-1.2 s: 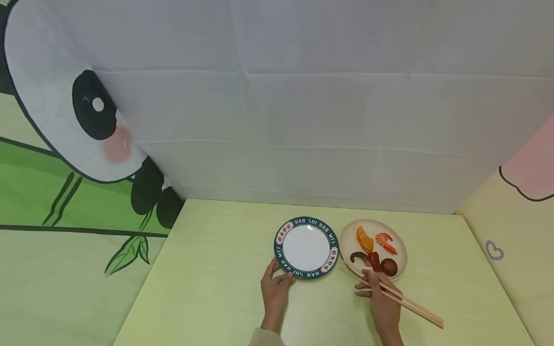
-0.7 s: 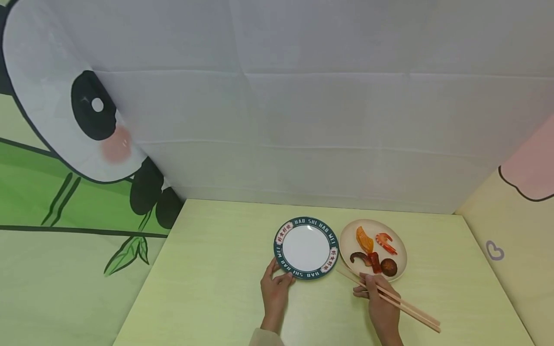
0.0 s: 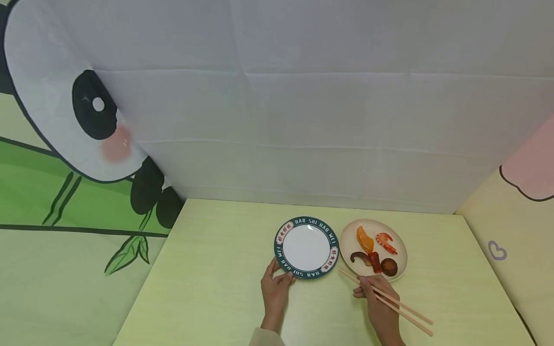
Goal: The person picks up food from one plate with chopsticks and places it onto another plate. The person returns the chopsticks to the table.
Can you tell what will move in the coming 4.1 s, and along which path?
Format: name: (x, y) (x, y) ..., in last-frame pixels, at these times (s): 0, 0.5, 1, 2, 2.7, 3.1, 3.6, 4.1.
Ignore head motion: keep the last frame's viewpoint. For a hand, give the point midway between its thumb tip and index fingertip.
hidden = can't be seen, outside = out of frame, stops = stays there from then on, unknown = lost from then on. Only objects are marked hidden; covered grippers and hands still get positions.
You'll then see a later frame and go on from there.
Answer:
pair of wooden chopsticks: (387, 299) (381, 299) (373, 302) (360, 307) (354, 308) stops
right hand: (351, 276) (347, 277) (341, 281) (332, 286) (330, 292) stops

